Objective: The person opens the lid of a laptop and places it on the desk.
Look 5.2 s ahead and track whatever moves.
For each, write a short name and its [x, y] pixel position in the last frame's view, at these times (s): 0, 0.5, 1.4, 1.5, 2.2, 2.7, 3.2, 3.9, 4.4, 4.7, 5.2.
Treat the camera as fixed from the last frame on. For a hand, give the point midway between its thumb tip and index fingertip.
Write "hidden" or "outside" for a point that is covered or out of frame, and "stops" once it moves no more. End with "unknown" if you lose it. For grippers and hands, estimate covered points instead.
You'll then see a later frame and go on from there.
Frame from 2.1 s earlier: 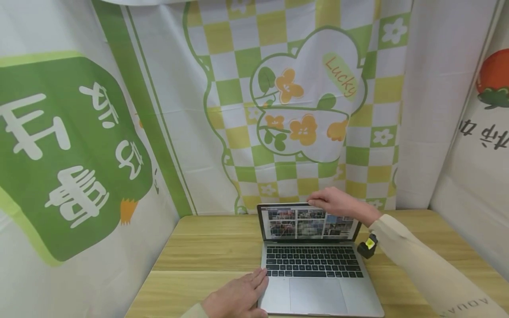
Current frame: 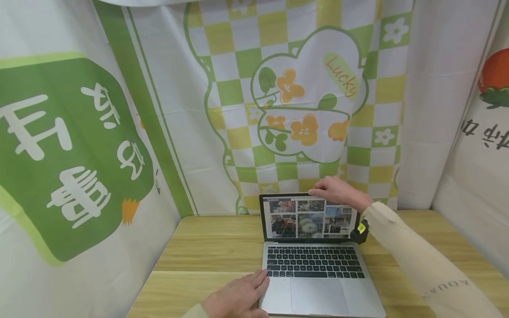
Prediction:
right hand: [308, 195] [308, 194] [310, 188] [310, 188] [312, 186] [313, 185] [314, 184] [317, 182] [322, 182] [325, 182] [330, 180]

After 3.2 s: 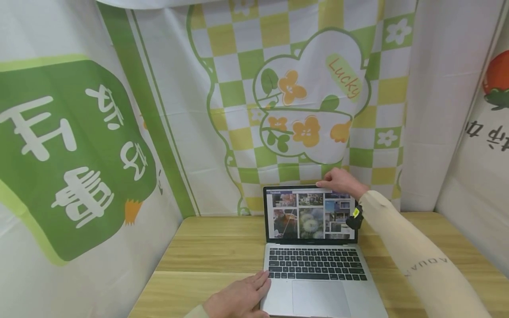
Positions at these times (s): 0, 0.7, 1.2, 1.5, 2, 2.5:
right hand: [316, 185] [319, 183] [324, 183] [327, 183] [332, 182] [335, 186]

